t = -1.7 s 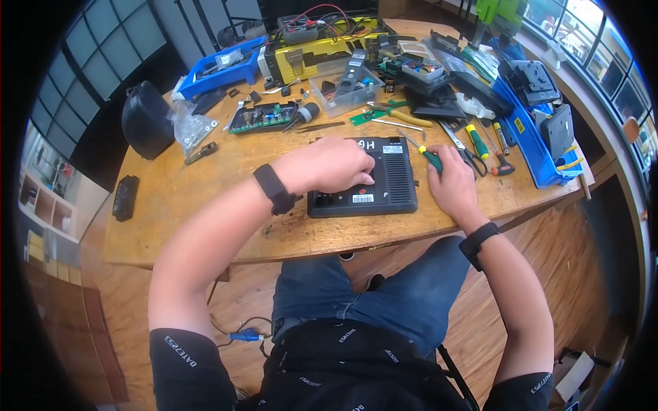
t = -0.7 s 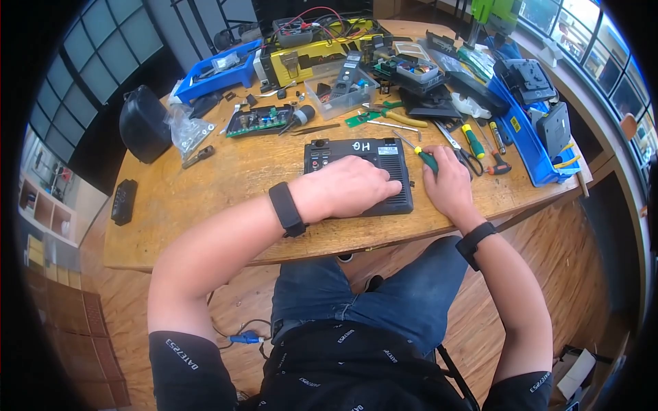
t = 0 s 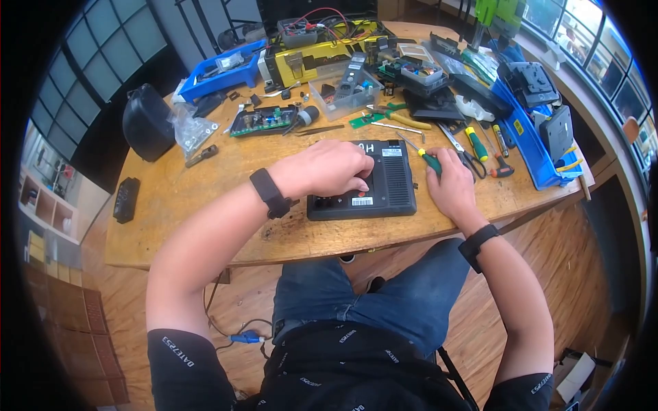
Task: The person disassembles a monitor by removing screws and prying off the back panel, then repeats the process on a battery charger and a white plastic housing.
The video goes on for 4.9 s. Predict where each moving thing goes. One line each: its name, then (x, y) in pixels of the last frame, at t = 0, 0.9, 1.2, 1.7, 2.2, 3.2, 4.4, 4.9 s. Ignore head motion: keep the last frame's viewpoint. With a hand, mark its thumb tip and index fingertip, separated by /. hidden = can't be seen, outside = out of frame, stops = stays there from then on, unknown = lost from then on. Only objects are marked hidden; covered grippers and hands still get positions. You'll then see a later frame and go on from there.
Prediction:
black monitor with white lettering: (363, 181) (360, 182) (349, 183) (301, 188) (238, 192) (197, 192) (172, 197) (172, 193)
left hand: (361, 189)/(357, 177) (339, 223)/(369, 148) (330, 222)/(358, 150) (285, 230)/(305, 156) (224, 233)/(233, 160) (217, 222)/(223, 168) (197, 213)/(198, 165) (285, 148)/(284, 100)

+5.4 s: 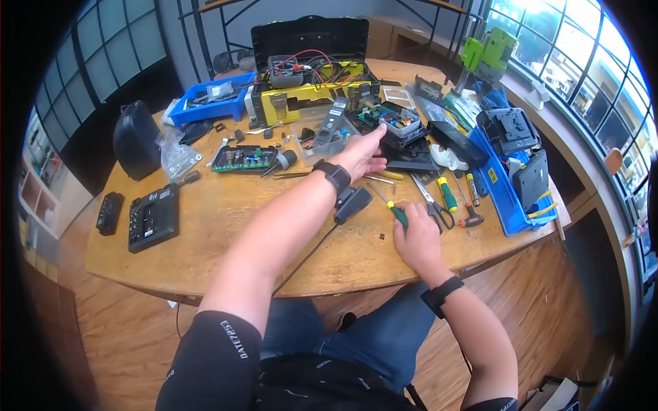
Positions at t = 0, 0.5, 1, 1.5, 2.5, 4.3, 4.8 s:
gray battery charger with exposed circuit board: (392, 123) (392, 120) (395, 121) (388, 110) (330, 214) (325, 220) (328, 220)
left hand: (386, 123)/(373, 141) (388, 115)/(388, 132) (390, 117)/(392, 127) (386, 110)/(389, 122) (305, 221)/(316, 216) (319, 268)/(318, 201) (318, 268)/(324, 198)

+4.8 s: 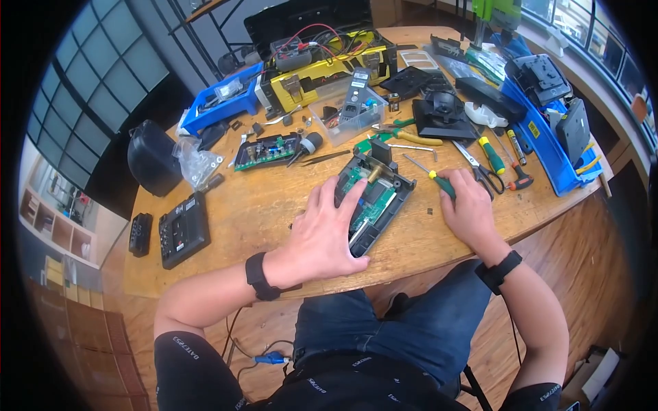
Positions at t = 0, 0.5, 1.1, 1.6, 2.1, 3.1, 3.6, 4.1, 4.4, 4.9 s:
gray battery charger with exposed circuit board: (367, 202) (362, 196) (340, 185) (325, 176) (324, 176) (315, 174) (323, 178) (332, 183) (332, 183) (340, 181)
left hand: (363, 257)/(359, 178) (346, 246)/(347, 171) (320, 222)/(338, 159) (296, 188)/(322, 159) (288, 183)/(312, 161) (271, 168)/(301, 171) (281, 176)/(308, 177) (302, 165)/(329, 176) (304, 165)/(327, 175) (315, 169)/(329, 170)

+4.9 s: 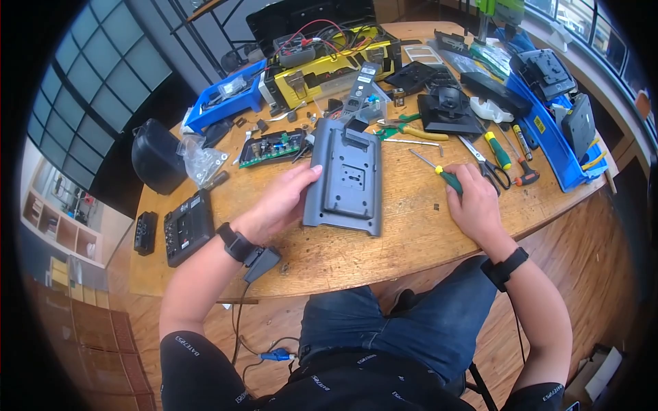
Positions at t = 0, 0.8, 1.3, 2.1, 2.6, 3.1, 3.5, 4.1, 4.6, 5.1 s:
green and yellow screwdriver: (441, 172) (440, 172) (439, 172) (342, 154) (333, 161) (329, 162) (332, 155) (333, 159) (326, 160) (325, 155)
gray battery charger with exposed circuit board: (345, 177) (371, 183) stops
left hand: (320, 165)/(334, 166) (345, 204)/(354, 192) (337, 168)/(348, 169) (337, 156)/(346, 165) stops
right hand: (452, 188)/(449, 172) (451, 187)/(450, 171) (452, 187)/(449, 170) (353, 144)/(351, 126) (344, 157)/(336, 139) (332, 154)/(330, 136) (341, 140)/(322, 125) (335, 148)/(328, 133) (322, 157)/(321, 135) (317, 149)/(328, 131)

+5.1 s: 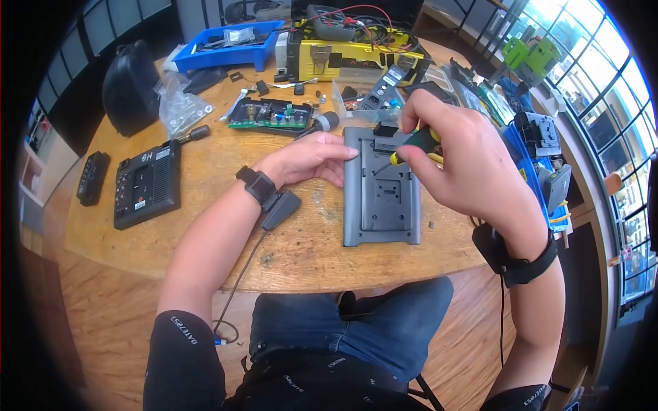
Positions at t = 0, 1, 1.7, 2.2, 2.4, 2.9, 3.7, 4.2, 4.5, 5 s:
green and yellow screwdriver: (401, 155) (396, 159) (403, 158) (401, 159) (401, 159) (402, 158) (441, 160) (436, 164) stops
right hand: (395, 146)/(413, 132) (401, 155)/(404, 128) (408, 152)/(421, 130) (414, 151)/(423, 138) (413, 149)/(419, 134) (406, 158)/(419, 129) (461, 150)/(475, 146) (448, 157)/(463, 150) (445, 146)/(464, 146) (440, 162)/(452, 151)

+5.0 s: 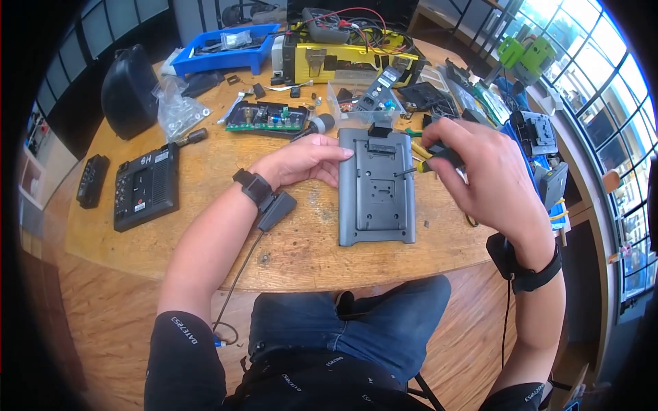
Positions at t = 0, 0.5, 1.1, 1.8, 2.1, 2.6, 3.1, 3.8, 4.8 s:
green and yellow screwdriver: (427, 165) (425, 161) (423, 160) (427, 166) (422, 159) (424, 161) (424, 161) (423, 163) (462, 150)
right hand: (432, 161)/(444, 150) (435, 154)/(436, 136) (430, 146)/(429, 135) (434, 150)/(431, 140) (425, 144)/(427, 133) (442, 146)/(429, 126) (432, 145)/(428, 125) (436, 148)/(428, 129) (489, 140)/(479, 128)

